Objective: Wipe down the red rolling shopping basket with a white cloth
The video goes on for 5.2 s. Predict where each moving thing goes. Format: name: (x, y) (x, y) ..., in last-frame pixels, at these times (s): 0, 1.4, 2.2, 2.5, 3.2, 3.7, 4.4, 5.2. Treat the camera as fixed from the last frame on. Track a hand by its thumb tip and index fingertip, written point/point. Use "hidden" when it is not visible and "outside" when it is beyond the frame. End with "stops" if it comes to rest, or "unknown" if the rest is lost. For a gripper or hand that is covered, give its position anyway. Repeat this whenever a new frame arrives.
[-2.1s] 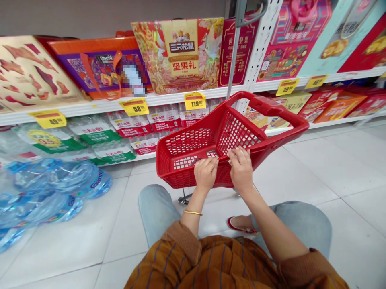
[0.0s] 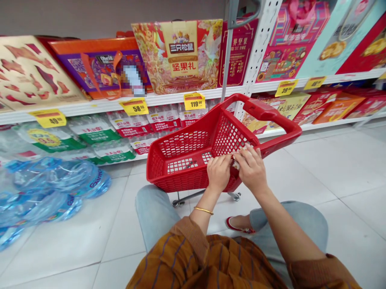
red rolling shopping basket: (213, 144) (212, 145) (214, 145) (216, 143) (213, 138) (215, 136) stops
white cloth: (236, 163) (251, 161) (246, 161) (250, 157) (240, 152) (236, 155) (223, 155) (218, 153)
left hand: (231, 160)/(232, 155) (228, 161)/(232, 154) (229, 160)/(233, 152) (230, 159)/(234, 151) (223, 155)/(228, 143) (220, 152)/(235, 147) (212, 152)/(229, 148) (210, 158)/(213, 158)
right hand: (240, 161)/(233, 153) (253, 157)/(248, 147) (248, 160)/(244, 149) (254, 155)/(253, 143) (242, 152)/(242, 140) (233, 158)/(238, 149) (220, 162)/(225, 152) (215, 158)/(220, 148)

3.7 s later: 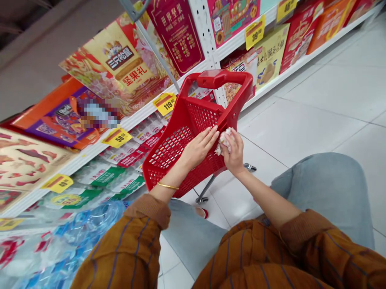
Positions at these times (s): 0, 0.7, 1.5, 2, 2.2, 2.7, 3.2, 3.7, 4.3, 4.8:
white cloth: (224, 140) (214, 145) (209, 144) (213, 151) (215, 154) (210, 144) (214, 148) (217, 150) (217, 151) (217, 156)
left hand: (207, 146)/(219, 133) (201, 148)/(215, 137) (202, 155)/(207, 152) (203, 154)/(207, 151) (202, 155)/(207, 152) (202, 156)/(206, 152) (201, 155)/(207, 151) (203, 157)/(212, 152) (203, 160)/(209, 155) (203, 159)/(208, 154)
right hand: (223, 145)/(223, 133) (215, 152)/(214, 142) (210, 150)/(209, 139) (213, 157)/(211, 148) (215, 161)/(213, 152) (209, 151)/(211, 140) (213, 155)/(212, 145) (216, 157)/(218, 147) (216, 157)/(216, 147) (216, 160)/(219, 150)

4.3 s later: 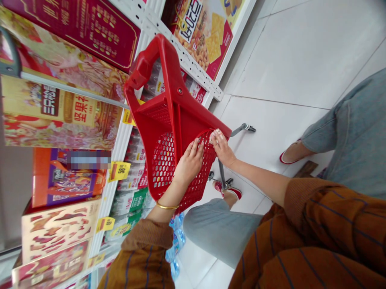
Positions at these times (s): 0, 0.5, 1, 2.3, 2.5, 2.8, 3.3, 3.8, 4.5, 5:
white cloth: (213, 138) (217, 143) (202, 141) (194, 142) (200, 142) (206, 144) (210, 148) (190, 147) (203, 149) (212, 153)
left hand: (201, 159)/(206, 149) (200, 159)/(204, 149) (195, 161)/(199, 149) (194, 163)/(197, 153) (194, 163)/(198, 152) (195, 165)/(199, 154) (195, 165)/(199, 154) (190, 166)/(193, 155) (191, 168)/(195, 155) (192, 171)/(196, 159)
right hand: (216, 145)/(210, 135) (219, 148)/(215, 137) (207, 149)/(200, 141) (199, 151)/(191, 141) (204, 151)/(197, 142) (211, 153)/(203, 144) (214, 153)/(206, 144) (194, 155)/(184, 144) (209, 157)/(200, 152) (215, 157)/(208, 153)

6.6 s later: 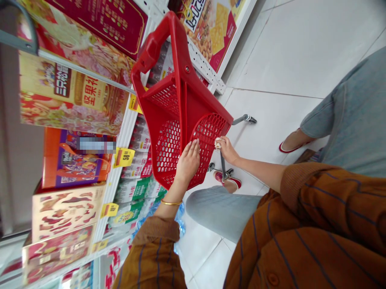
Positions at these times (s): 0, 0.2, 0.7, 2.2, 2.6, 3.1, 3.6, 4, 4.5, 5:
white cloth: (218, 144) (215, 143) (197, 138) (199, 146) (202, 149) (211, 150) (197, 151) (207, 154) (209, 156) (191, 153)
left hand: (198, 156)/(201, 144) (197, 157)/(200, 145) (193, 156)/(196, 143) (197, 165)/(199, 154) (200, 166)/(198, 153) (204, 167)/(202, 154) (200, 170)/(196, 159) (201, 170)/(197, 159) (201, 170)/(196, 159) (201, 169)/(191, 161)
right hand: (219, 146)/(214, 141) (217, 147)/(213, 140) (199, 144)/(195, 139) (199, 150)/(195, 146) (202, 153)/(198, 151) (213, 156)/(209, 154) (200, 156)/(195, 153) (208, 158)/(204, 157) (211, 160)/(207, 159) (193, 159)/(188, 155)

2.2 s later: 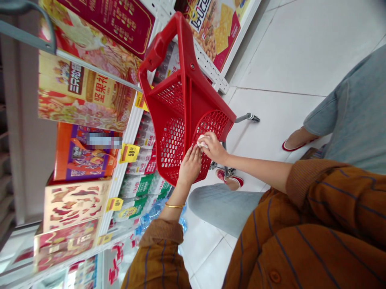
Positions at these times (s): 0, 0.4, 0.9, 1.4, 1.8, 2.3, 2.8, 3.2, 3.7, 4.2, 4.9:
white cloth: (202, 142) (205, 145) (214, 147) (200, 147) (209, 151) (212, 153) (194, 149) (203, 153) (211, 156) (203, 154) (199, 156)
left hand: (200, 160)/(202, 149) (203, 161)/(201, 149) (207, 163)/(205, 151) (203, 166)/(199, 155) (203, 166)/(200, 155) (204, 166)/(199, 155) (204, 165)/(194, 157) (203, 165)/(195, 156) (202, 166)/(196, 157) (201, 168)/(196, 158) (200, 170)/(195, 160)
right hand: (203, 146)/(198, 142) (205, 149)/(201, 148) (216, 153)/(211, 151) (203, 152)/(198, 149) (211, 154)/(207, 154) (213, 156)/(209, 155) (196, 154)/(191, 151) (204, 156)/(200, 154) (214, 159)/(210, 158) (203, 162)/(202, 154) (200, 161)/(196, 159)

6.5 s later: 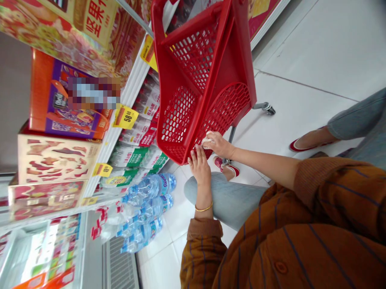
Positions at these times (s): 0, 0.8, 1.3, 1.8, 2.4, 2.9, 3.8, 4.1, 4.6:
red rolling shopping basket: (202, 76) (202, 86) (201, 96) (199, 101) stops
white cloth: (207, 142) (216, 147) (205, 144) (212, 147) (212, 149) (200, 147) (211, 150) (213, 153) (199, 153)
left hand: (202, 158)/(200, 146) (202, 161)/(201, 148) (202, 162)/(200, 150) (204, 162)/(201, 150) (202, 163)/(200, 151) (202, 164)/(199, 152) (207, 168)/(205, 156) (206, 169)/(205, 157) (206, 169)/(203, 158)
right hand: (206, 146)/(201, 145) (216, 151)/(212, 150) (204, 149)/(201, 147) (211, 150)/(208, 150) (215, 153)/(211, 151) (200, 151)/(196, 149) (214, 154)/(210, 154) (215, 156)/(211, 156) (200, 156)/(196, 155)

